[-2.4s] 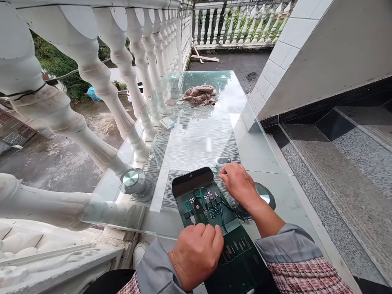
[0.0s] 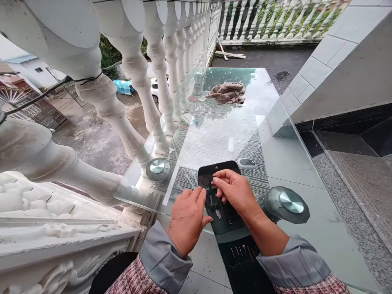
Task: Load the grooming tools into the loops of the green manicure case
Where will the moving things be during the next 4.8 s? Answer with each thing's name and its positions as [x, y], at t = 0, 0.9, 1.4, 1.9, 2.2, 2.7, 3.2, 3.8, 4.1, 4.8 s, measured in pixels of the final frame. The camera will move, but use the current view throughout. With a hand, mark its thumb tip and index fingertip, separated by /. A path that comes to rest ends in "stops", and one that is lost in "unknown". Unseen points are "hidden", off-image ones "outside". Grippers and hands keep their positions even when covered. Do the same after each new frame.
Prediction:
green manicure case: [232, 230] [230, 230] [229, 231] [230, 231] [230, 231] [231, 231] [238, 234] [240, 231] [239, 226] [238, 225]
small green-handled scissors: [209, 188] [211, 197] [211, 199] [211, 200] [212, 202] [212, 202] [221, 198] stops
left hand: [209, 221]/[207, 192] [209, 221]/[208, 192] [209, 222]/[207, 183] [209, 221]/[206, 184] [209, 222]/[206, 185] [208, 221]/[208, 184] [212, 215]/[213, 185] outside/[287, 287] [276, 292]/[293, 285] [274, 290]/[288, 282]
right hand: [213, 178]/[213, 178] [212, 181]/[208, 181] [213, 185]/[208, 188] [215, 183]/[208, 186] [214, 187]/[209, 193] [216, 185]/[210, 189] [240, 170]/[235, 161] [279, 197]/[270, 194] [256, 200]/[257, 196] [246, 206]/[243, 189]

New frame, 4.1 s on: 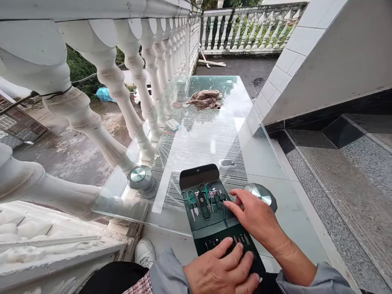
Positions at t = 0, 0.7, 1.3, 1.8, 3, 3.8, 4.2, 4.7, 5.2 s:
left hand: [246, 286]/[259, 277] [244, 284]/[256, 274] [242, 281]/[252, 272] stops
right hand: [228, 200]/[230, 196] [219, 206]/[216, 191] [219, 203]/[215, 187] [220, 194]/[210, 186] [241, 177]/[234, 174] [219, 206]/[213, 185] [222, 203]/[214, 184] [238, 190]/[236, 197] [234, 203]/[236, 206]

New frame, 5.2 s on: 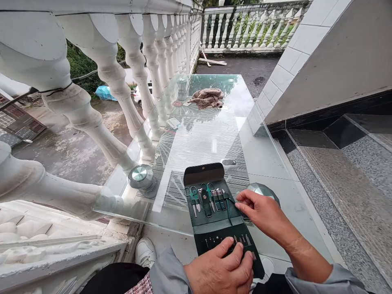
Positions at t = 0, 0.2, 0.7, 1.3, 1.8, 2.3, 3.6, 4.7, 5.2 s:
right hand: [237, 203]/[240, 205] [236, 199]/[236, 202] [231, 200]/[235, 195] [217, 230]/[232, 244] [216, 231]/[230, 243] [243, 192]/[245, 206] [241, 194]/[248, 207] [240, 197]/[245, 205] [239, 197]/[244, 204]

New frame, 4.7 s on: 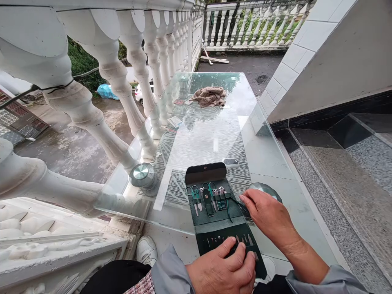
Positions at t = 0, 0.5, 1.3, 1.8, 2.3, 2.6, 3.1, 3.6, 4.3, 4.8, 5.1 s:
green manicure case: [220, 225] [219, 224] [220, 224] [217, 206] stops
left hand: [250, 284]/[257, 272] [250, 282]/[260, 273] outside [247, 291]/[249, 268] outside outside outside outside outside outside/[251, 274] outside/[249, 272]
right hand: [241, 196]/[247, 204] [241, 196]/[246, 204] [245, 192]/[249, 201] [248, 194]/[252, 203] [241, 222]/[246, 229] [229, 255]/[240, 263] [229, 253]/[241, 261] [237, 245]/[242, 258] [245, 238]/[247, 246] [240, 240]/[243, 244] [238, 239]/[242, 242]

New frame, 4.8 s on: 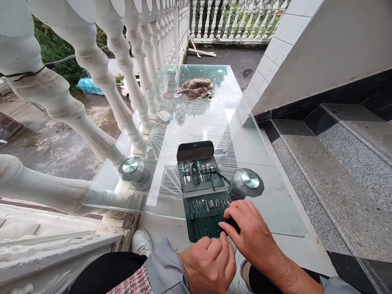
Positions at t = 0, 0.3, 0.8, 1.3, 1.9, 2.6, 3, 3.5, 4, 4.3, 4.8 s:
left hand: [233, 265]/[235, 246] [232, 264]/[234, 245] [233, 265]/[234, 248] [226, 251]/[228, 236] [237, 269]/[236, 252] [239, 280]/[240, 262] [235, 268]/[238, 251] [237, 272]/[239, 256] [234, 267]/[239, 252] [236, 264]/[241, 247] [239, 260]/[241, 247]
right hand: [226, 220]/[228, 223] [224, 219]/[228, 220] [231, 213]/[232, 213] [230, 218]/[215, 213] [233, 219]/[215, 214] [258, 195]/[253, 184] [244, 202]/[237, 199] [247, 231]/[248, 226] [246, 226]/[248, 226] [246, 228]/[247, 226] [249, 226]/[246, 226]

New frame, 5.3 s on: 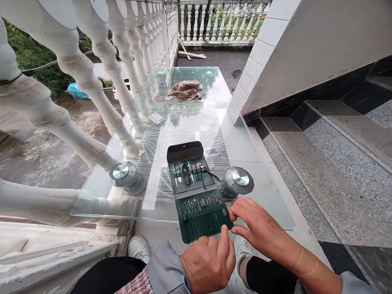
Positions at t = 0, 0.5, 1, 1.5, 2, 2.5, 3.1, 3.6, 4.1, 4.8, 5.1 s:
left hand: [228, 258]/[232, 240] [228, 260]/[230, 242] [235, 273]/[237, 256] [238, 282]/[238, 266] [232, 272]/[227, 258] [201, 225]/[206, 216] [188, 196]/[189, 196] [188, 199]/[191, 193] stops
right hand: [238, 225]/[236, 224] [239, 225]/[237, 224] [239, 227]/[240, 228] [222, 212]/[233, 222] [219, 170]/[222, 181] [222, 160]/[217, 164] [226, 171]/[228, 186] [229, 203]/[231, 206] [234, 225]/[237, 224] [235, 220]/[238, 221] [231, 221]/[235, 221]

